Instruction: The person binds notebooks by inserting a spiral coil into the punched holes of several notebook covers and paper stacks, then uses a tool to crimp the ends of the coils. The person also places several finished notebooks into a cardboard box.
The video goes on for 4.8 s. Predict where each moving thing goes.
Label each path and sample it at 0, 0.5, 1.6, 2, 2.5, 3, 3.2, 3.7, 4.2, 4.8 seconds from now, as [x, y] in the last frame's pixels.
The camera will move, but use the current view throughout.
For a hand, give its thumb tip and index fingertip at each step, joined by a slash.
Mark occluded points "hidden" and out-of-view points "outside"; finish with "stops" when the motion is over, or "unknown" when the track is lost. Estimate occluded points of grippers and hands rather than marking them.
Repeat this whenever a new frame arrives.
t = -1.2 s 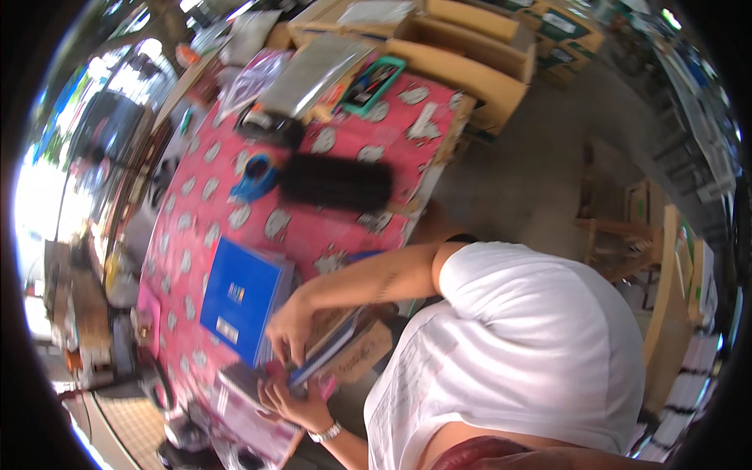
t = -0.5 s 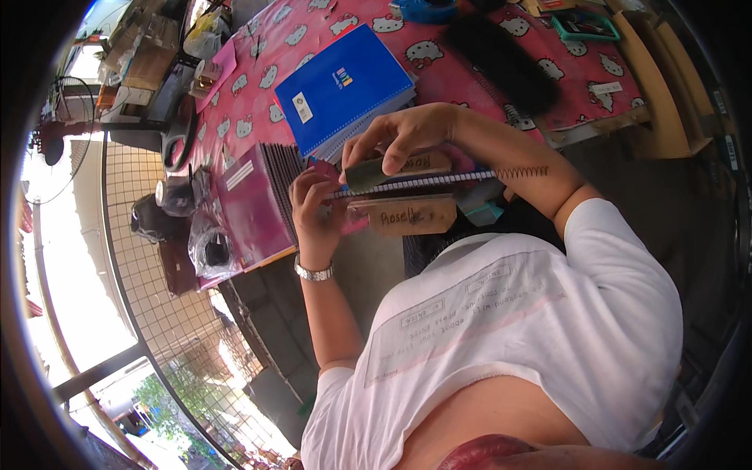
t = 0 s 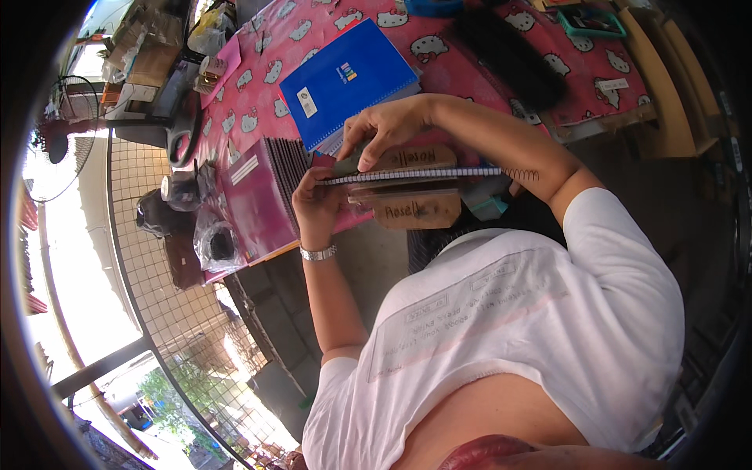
light blue spiral notebook: [411, 176] [383, 142] [375, 164] [264, 213] [251, 217] [261, 212] stops
dark blue notebook: [348, 82] [348, 82] [348, 82] [348, 82] [348, 82] [348, 82] [348, 82] [342, 71] [332, 71] [376, 153]
dark green grip pad: [362, 157] [465, 77] stops
blue-handled pliers: [484, 133] [484, 133] [352, 217] [412, 167] [477, 138] stops
left hand: [345, 187]/[336, 175] [321, 181]/[310, 189] [326, 207]/[317, 196] [238, 240]/[233, 235] [239, 257]/[234, 256] [235, 239]/[227, 244] [336, 121]/[324, 107] [365, 99]/[360, 91] [339, 88]/[339, 75] [341, 148]/[356, 127]
right hand: [360, 166]/[339, 172] [458, 87]/[464, 58] [369, 239]/[349, 207] [414, 190]/[400, 151] [493, 54]/[496, 44] [508, 31]/[509, 18] outside [503, 35]/[495, 32] [493, 45]/[484, 33] [421, 142]/[418, 132]

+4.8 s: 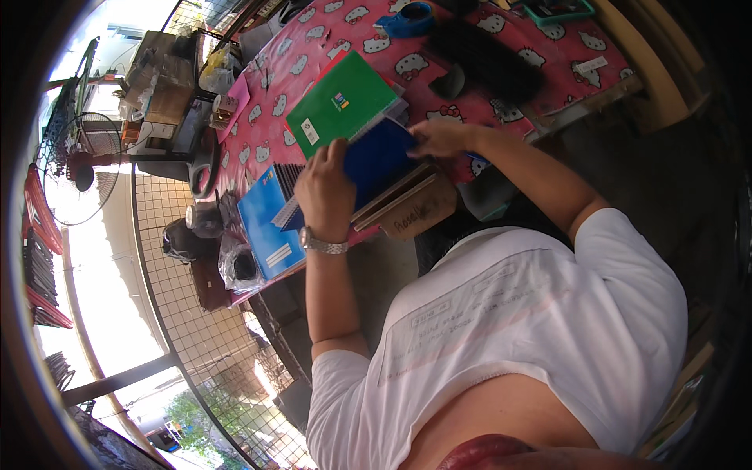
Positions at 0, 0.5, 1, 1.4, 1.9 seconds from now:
dark blue notebook: [367, 164] [344, 197] stops
left hand: [334, 163]/[345, 143] [391, 163]/[386, 153] [409, 170]/[403, 161] [410, 167]/[401, 162] [414, 166]/[405, 154]
right hand: [412, 152]/[410, 144] [419, 179]/[408, 134] [436, 152]/[421, 148] [430, 160]/[425, 156] [435, 159]/[418, 147]

